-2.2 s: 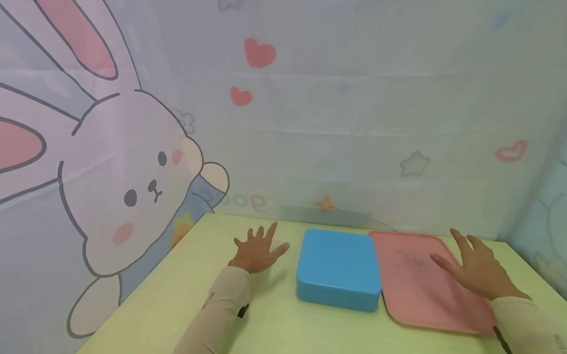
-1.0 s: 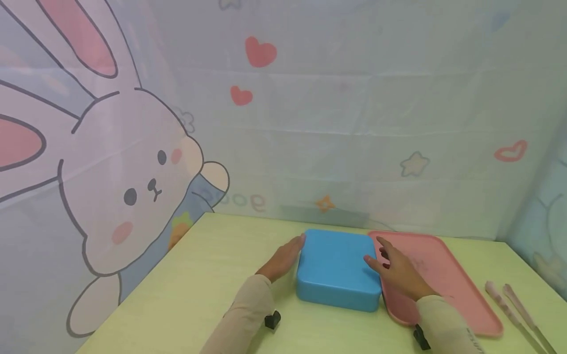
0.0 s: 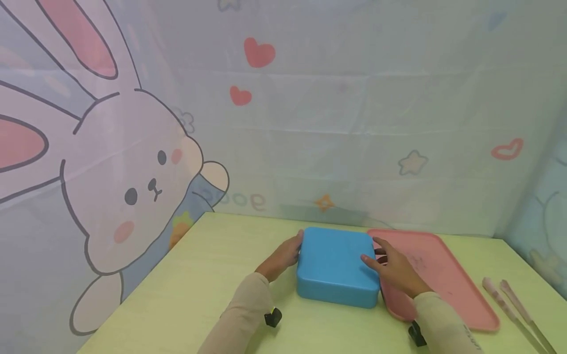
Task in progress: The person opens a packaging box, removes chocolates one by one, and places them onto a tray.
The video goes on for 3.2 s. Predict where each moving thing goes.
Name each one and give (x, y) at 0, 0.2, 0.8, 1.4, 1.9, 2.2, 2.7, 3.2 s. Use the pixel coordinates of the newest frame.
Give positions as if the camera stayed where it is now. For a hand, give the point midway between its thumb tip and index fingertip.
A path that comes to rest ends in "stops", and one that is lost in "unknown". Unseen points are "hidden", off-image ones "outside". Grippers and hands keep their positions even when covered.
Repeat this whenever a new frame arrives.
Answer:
blue square box lid: (338, 257) (338, 257) (339, 257) (339, 249) (341, 240) (345, 233) (342, 222) (336, 222)
left hand: (301, 229) (301, 231) (299, 242) (298, 241) (299, 233) (301, 228) (297, 218) (291, 214)
right hand: (359, 243) (361, 244) (363, 242) (368, 238) (369, 234) (371, 228) (370, 224) (363, 228)

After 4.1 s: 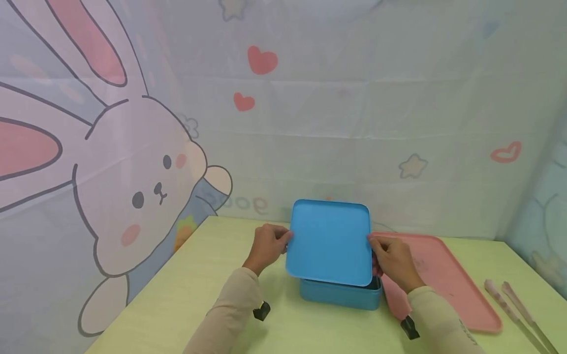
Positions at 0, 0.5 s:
blue square box lid: (329, 242) (308, 249)
left hand: (291, 231) (272, 236)
right hand: (360, 242) (337, 244)

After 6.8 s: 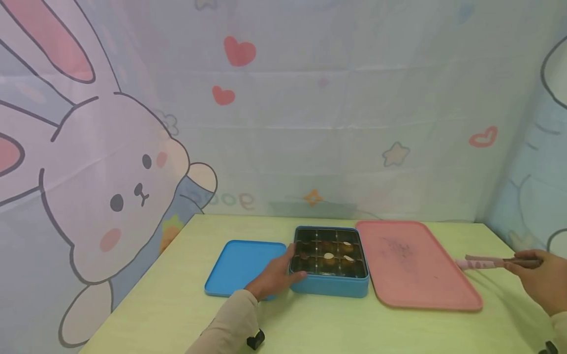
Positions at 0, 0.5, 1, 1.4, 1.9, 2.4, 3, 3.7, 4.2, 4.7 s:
pink-tipped metal tongs: (498, 263) (482, 240) (392, 232) (349, 243) (333, 254) (322, 255) (316, 259) (322, 257) (325, 257) (330, 254)
right hand: (499, 251) (478, 234) (393, 227) (354, 235) (336, 244) (324, 242) (316, 241) (321, 242) (326, 245) (333, 243)

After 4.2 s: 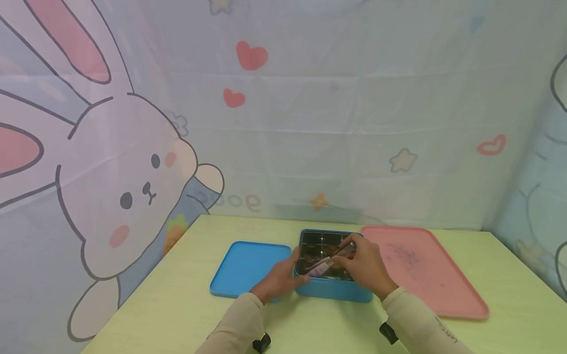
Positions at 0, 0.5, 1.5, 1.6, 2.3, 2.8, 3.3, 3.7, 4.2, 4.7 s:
pink-tipped metal tongs: (330, 260) (335, 257) (406, 238) (406, 243) (403, 240) (354, 228) (329, 246) (325, 249) (320, 251) (329, 242)
rounded dark chocolate: hidden (306, 274) (384, 239) (383, 244) stops
right hand: (331, 248) (338, 246) (408, 234) (408, 238) (406, 235) (361, 225) (334, 238) (326, 239) (323, 239) (334, 232)

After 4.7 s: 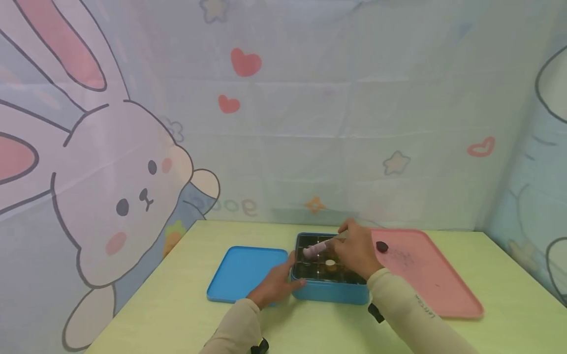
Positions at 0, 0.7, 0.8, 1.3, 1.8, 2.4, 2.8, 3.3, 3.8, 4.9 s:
pink-tipped metal tongs: (326, 244) (380, 224) (395, 225) (428, 244) (419, 244) (416, 231) (388, 221) (334, 228) (321, 236) (309, 227)
oblong brown chocolate: (309, 259) (358, 235) (372, 236) (409, 251) (403, 250) stops
right hand: (330, 234) (383, 217) (397, 219) (427, 240) (417, 240) (416, 230) (389, 219) (338, 223) (322, 226) (303, 223)

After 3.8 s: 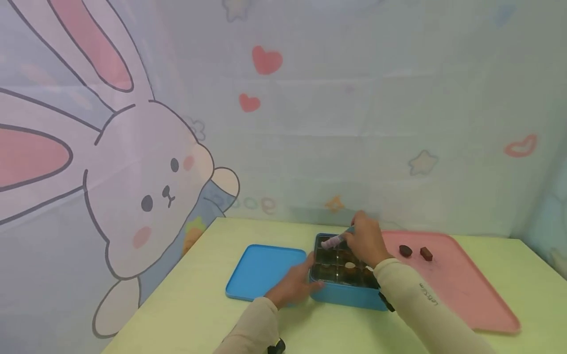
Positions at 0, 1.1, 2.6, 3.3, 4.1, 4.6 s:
pink-tipped metal tongs: (340, 238) (328, 227) (326, 238) (333, 234) stops
right hand: (342, 227) (322, 223) (328, 227) (334, 218) (329, 222) (338, 220)

